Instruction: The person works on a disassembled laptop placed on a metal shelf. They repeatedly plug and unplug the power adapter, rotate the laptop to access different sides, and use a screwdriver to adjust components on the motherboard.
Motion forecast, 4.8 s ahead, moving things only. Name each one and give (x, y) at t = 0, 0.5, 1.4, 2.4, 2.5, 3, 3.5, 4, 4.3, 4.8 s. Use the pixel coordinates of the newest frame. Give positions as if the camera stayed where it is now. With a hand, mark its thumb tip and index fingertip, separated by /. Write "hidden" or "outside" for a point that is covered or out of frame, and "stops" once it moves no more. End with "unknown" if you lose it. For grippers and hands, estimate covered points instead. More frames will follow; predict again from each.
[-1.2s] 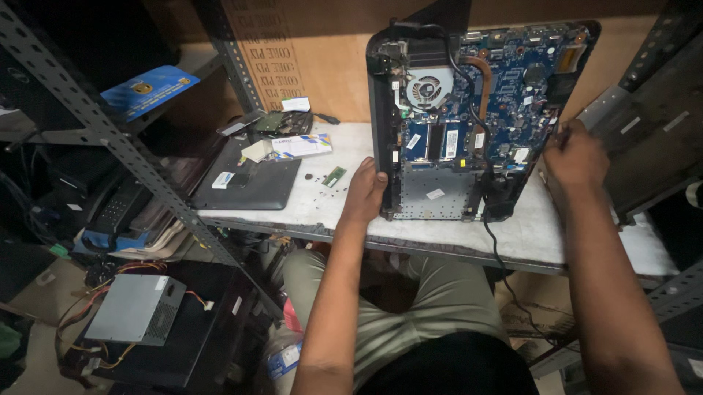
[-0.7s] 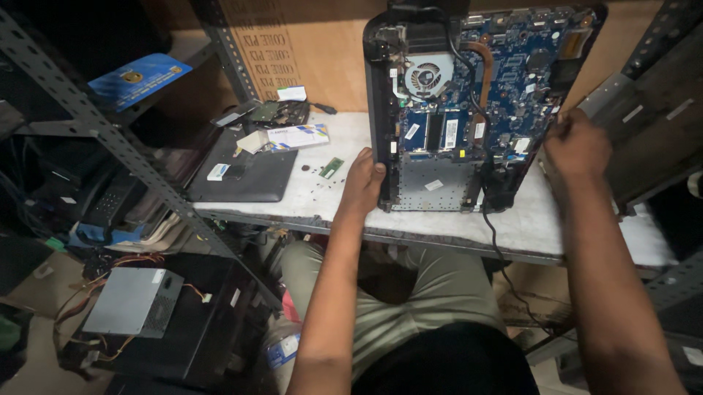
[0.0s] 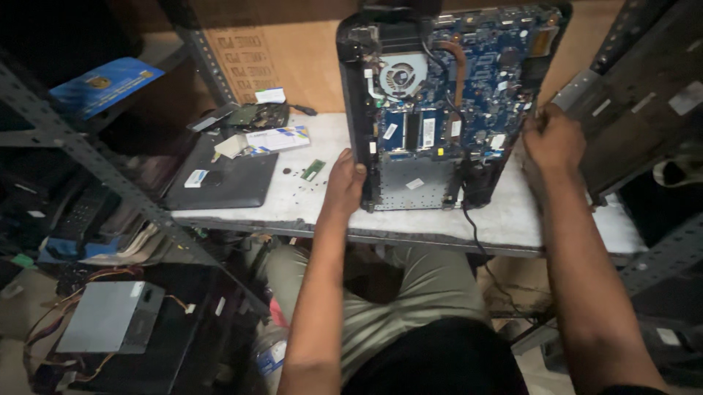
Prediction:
left hand: (365, 163)/(377, 155) (365, 163)/(376, 154) (364, 163)/(374, 156) (362, 164)/(371, 152) (351, 165)/(368, 147) (245, 166)/(287, 153) (261, 161)/(294, 161) (254, 162)/(294, 160) (251, 161)/(289, 157) (277, 158)/(292, 162)
right hand: (528, 118)/(539, 110) (528, 117)/(538, 112) (531, 119)/(537, 110) (513, 146)/(533, 141) (514, 147)/(530, 139) (516, 144)/(532, 131) (517, 140)/(532, 129) (572, 100)/(544, 102) (559, 104)/(534, 112) (512, 142)/(521, 134)

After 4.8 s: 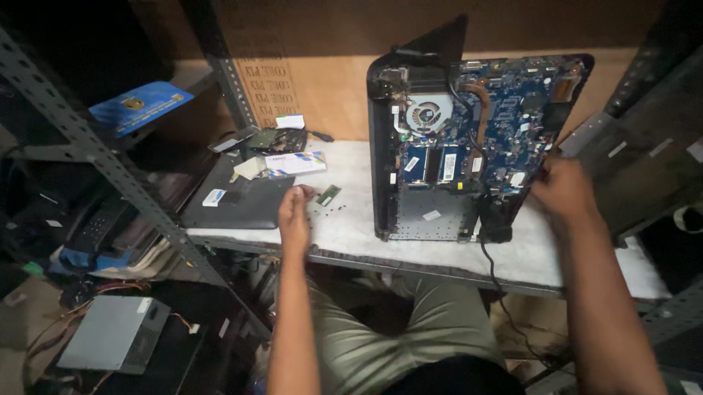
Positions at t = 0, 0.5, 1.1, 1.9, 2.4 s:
right hand: (530, 181)/(539, 172) (528, 181)/(540, 173) (569, 144)/(569, 136) (385, 73)/(405, 58) (380, 59)/(399, 53)

